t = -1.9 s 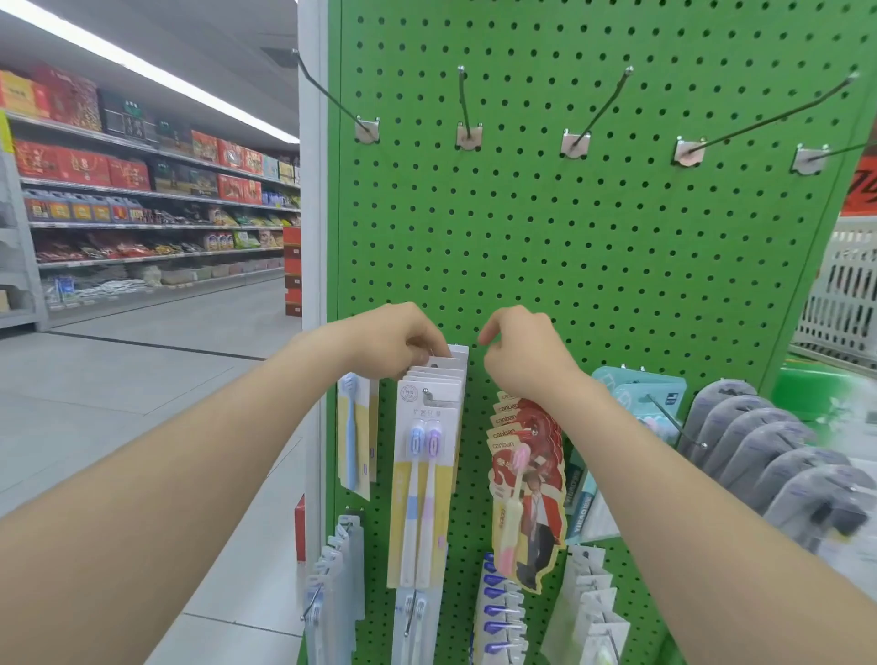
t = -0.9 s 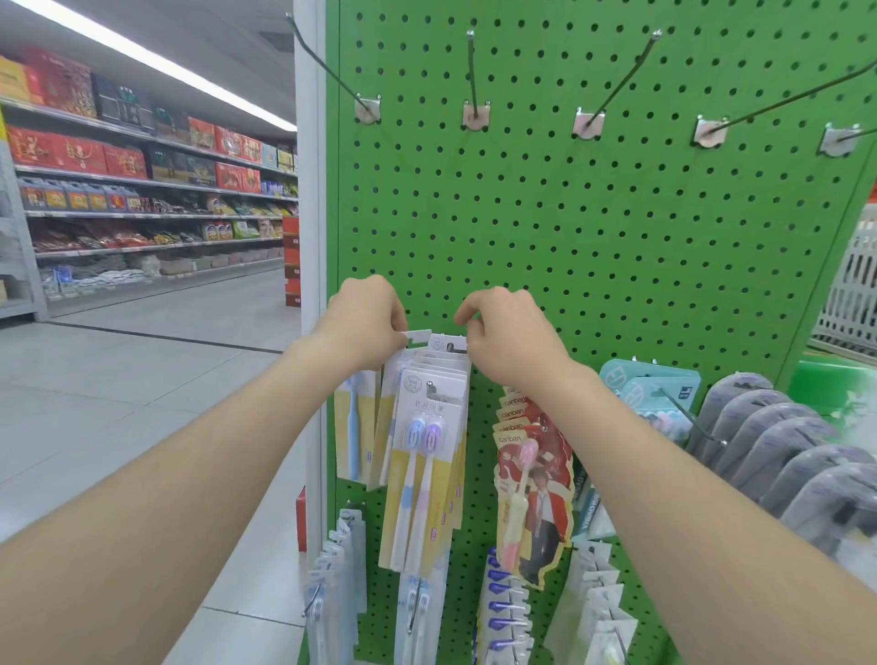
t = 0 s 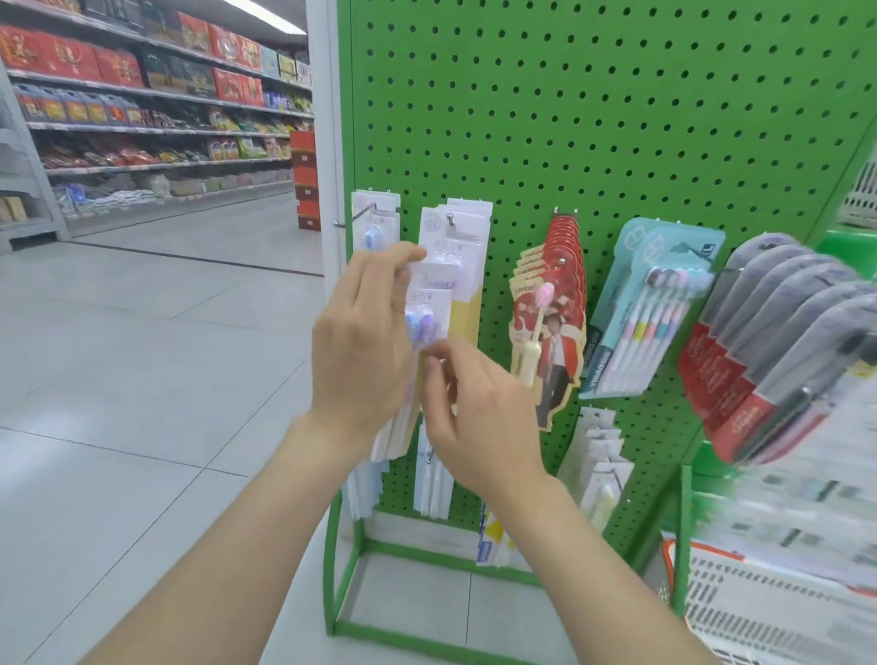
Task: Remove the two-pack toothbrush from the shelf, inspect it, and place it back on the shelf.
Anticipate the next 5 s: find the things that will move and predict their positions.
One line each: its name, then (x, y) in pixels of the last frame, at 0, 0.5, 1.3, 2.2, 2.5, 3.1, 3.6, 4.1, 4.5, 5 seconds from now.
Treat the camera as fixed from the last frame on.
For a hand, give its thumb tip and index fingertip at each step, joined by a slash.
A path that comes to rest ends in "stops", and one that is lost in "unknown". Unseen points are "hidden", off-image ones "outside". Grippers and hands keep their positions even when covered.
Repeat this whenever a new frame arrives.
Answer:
yellow and white two-pack of toothbrushes: (414, 367) (432, 448) (458, 495) (460, 499) (465, 486) (484, 461) (511, 456) (528, 430) (537, 426) (546, 425)
left hand: (390, 271)/(405, 254) (431, 334)/(444, 362) (474, 373)/(491, 395) (479, 416)/(492, 441) (483, 432)/(489, 441) (484, 439)/(506, 426) (491, 475)/(490, 427) (469, 496)/(475, 440) (458, 508)/(468, 460) (467, 493)/(471, 479)
right hand: (435, 359)/(431, 361) (459, 438)/(460, 458) (514, 390)/(485, 418) (539, 403)/(508, 430) (538, 401)/(514, 427) (562, 400)/(543, 393) (566, 417)/(548, 412) (534, 437)/(542, 394) (538, 431)/(557, 399) (548, 425)/(574, 402)

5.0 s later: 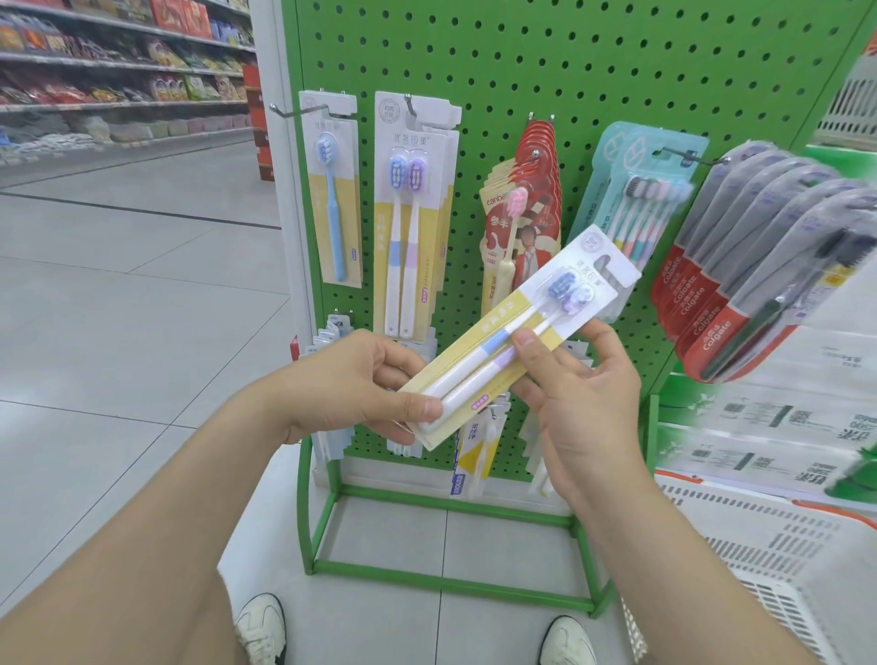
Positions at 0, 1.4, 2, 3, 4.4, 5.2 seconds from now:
yellow and white two-pack of toothbrushes: (517, 339) (458, 359) (455, 360) (441, 396) (428, 443) (458, 414)
left hand: (434, 412)/(439, 400) (449, 404)/(457, 365) (441, 396)/(475, 364) (434, 320)/(419, 329) (450, 336)/(433, 356) (440, 306)/(429, 330)
right hand: (519, 337)/(546, 314) (467, 380)/(490, 305) (477, 365)/(470, 351) (470, 394)/(461, 389) (445, 379)/(464, 340) (441, 475)/(436, 417)

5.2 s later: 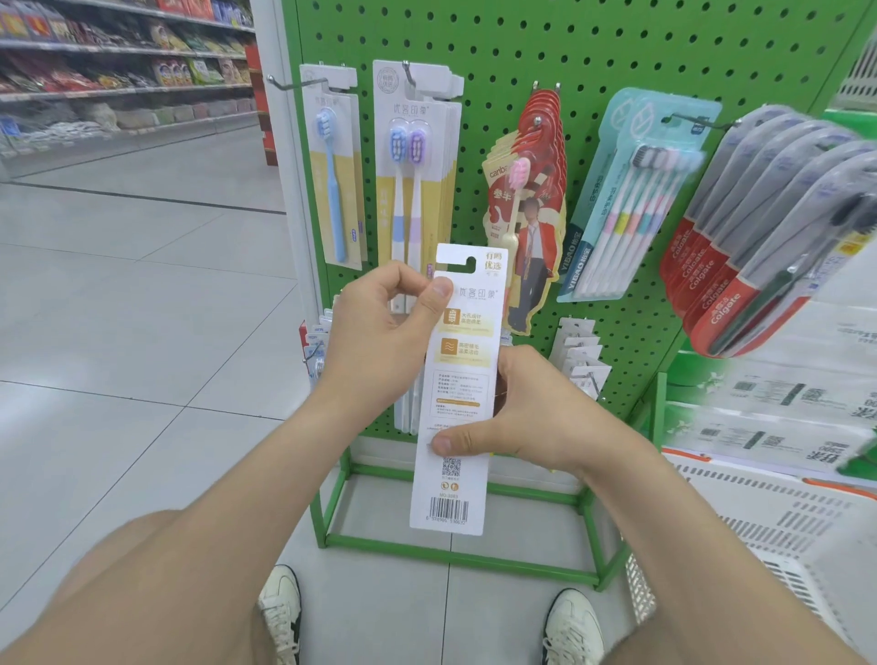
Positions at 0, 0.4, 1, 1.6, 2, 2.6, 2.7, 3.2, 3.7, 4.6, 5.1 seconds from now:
yellow and white two-pack of toothbrushes: (460, 387) (467, 365) (478, 364) (463, 369) (457, 396) (434, 406) (431, 409) (429, 408) (434, 411) (289, 194) (350, 139)
left hand: (442, 280)/(431, 304) (432, 266)/(429, 291) (472, 291)/(437, 281) (468, 301)/(450, 254) (445, 288)/(437, 285) (432, 335)/(467, 316) (436, 335)/(464, 323) (459, 333)/(467, 341) (437, 303)/(451, 302) (279, 42)/(308, 25) (361, 27)/(380, 13)
right hand: (444, 446)/(439, 391) (473, 479)/(449, 401) (484, 351)/(456, 349) (430, 389)/(455, 327) (447, 361)/(451, 351) (460, 351)/(477, 323) (469, 339)/(461, 329) (458, 338)/(461, 338) (465, 359)/(438, 354) (486, 17)/(465, 6) (436, 39)/(446, 77)

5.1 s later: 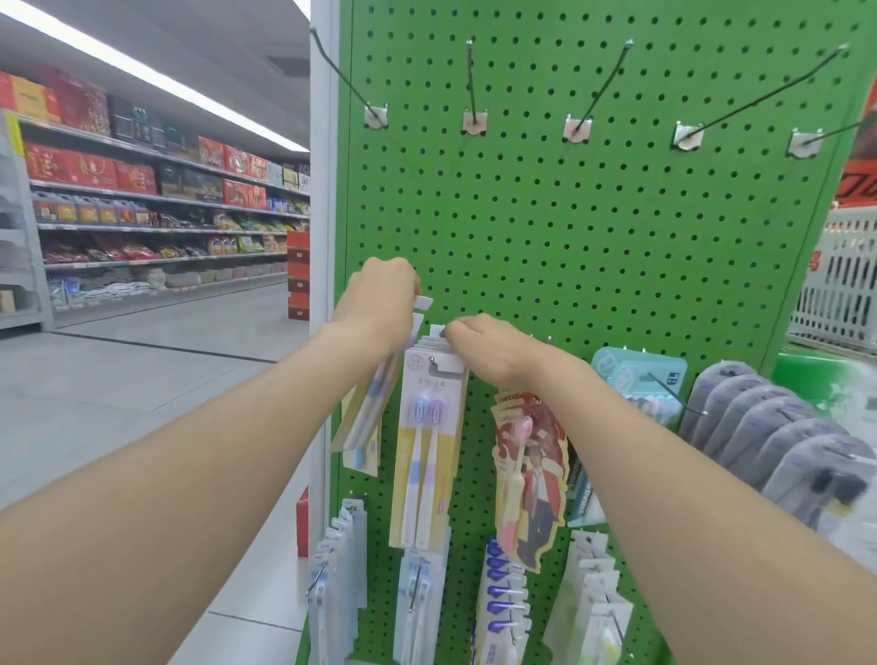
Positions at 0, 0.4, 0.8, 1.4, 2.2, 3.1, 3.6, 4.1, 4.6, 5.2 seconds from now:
yellow and white two-pack of toothbrushes: (377, 383) (396, 410) hidden hidden (387, 410) (414, 582) (456, 590) (472, 619) (479, 610) (491, 621)
left hand: (394, 307)/(409, 295) (422, 320)/(429, 320) (434, 330)/(452, 343) (417, 317)/(435, 327) (393, 326)/(400, 326) (387, 463)/(419, 454) (446, 494)/(452, 527) (486, 517)/(505, 555) (485, 532)/(485, 531) (493, 539)/(511, 565)
right hand: (453, 327)/(461, 354) (460, 325)/(451, 347) (500, 336)/(480, 328) (477, 335)/(468, 334) (467, 307)/(443, 301) (434, 563)/(416, 571) (495, 553)/(480, 548) (541, 510)/(515, 518) (526, 551)/(512, 531) (531, 532)/(516, 538)

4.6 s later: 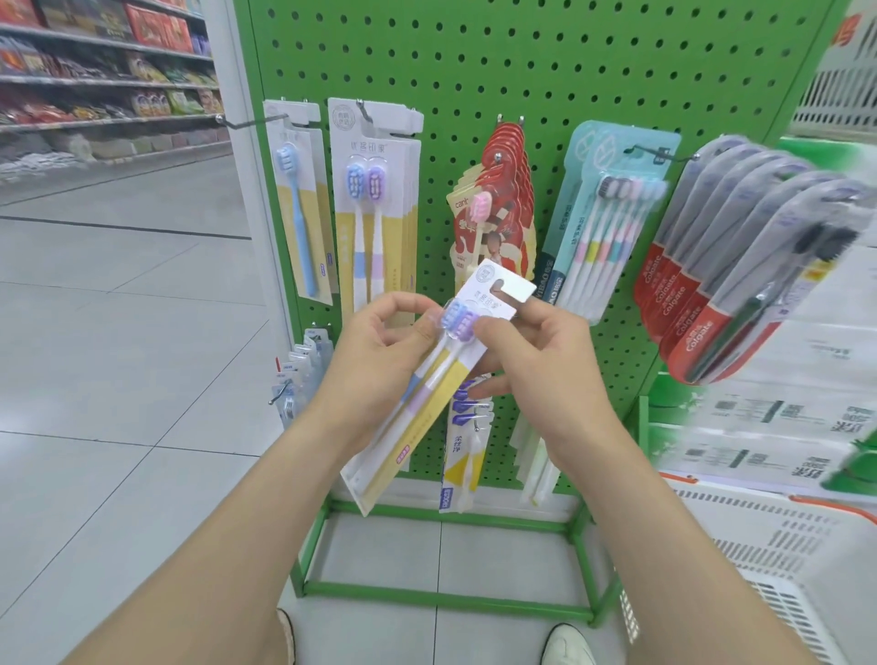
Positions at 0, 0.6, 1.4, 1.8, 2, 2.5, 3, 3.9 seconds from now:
yellow and white two-pack of toothbrushes: (433, 385) (446, 394) (486, 350) (502, 335) (516, 324) (544, 319) (516, 320) (473, 328)
left hand: (439, 316)/(441, 318) (447, 320)/(468, 348) (476, 367)/(462, 328) (474, 396)/(476, 341) (452, 382)/(462, 334) (446, 365)/(449, 337) (475, 441)/(473, 395) (458, 363)/(441, 363)
right hand: (481, 327)/(468, 309) (487, 307)/(473, 319) (503, 330)/(505, 303) (500, 322)/(526, 276) (527, 301)/(548, 288) (565, 294)/(560, 290) (489, 334)/(504, 305) (473, 417)/(464, 357)

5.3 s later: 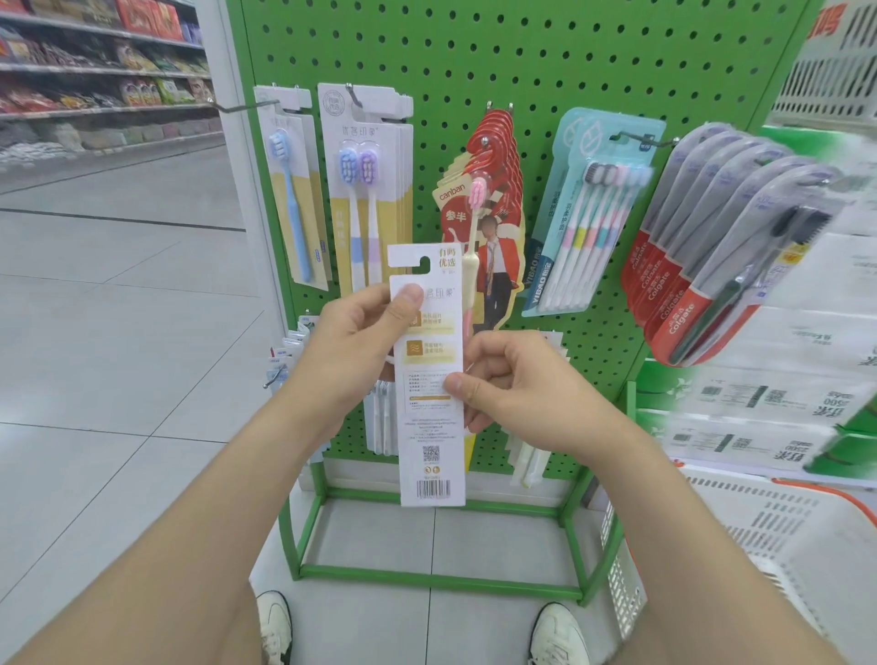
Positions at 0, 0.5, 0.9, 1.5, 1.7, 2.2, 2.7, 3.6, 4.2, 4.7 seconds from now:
yellow and white two-pack of toothbrushes: (430, 374) (421, 398) (419, 420) (435, 417) (451, 400) (449, 395) (458, 374) (442, 414) (352, 359) (227, 190)
left hand: (413, 291)/(434, 297) (429, 302)/(457, 332) (448, 310)/(475, 338) (498, 401)/(470, 363) (472, 386)/(470, 361) (461, 355)/(476, 354) (435, 373)/(456, 343) (424, 302)/(436, 294) (336, 236)/(354, 239) (216, 30)/(227, 26)
right hand: (452, 381)/(453, 383) (461, 345)/(464, 372) (492, 308)/(472, 349) (513, 306)/(503, 341) (493, 304)/(496, 328) (517, 310)/(514, 313) (544, 312)/(525, 330) (447, 364)/(425, 346) (401, 306)/(392, 264) (414, 68)/(400, 65)

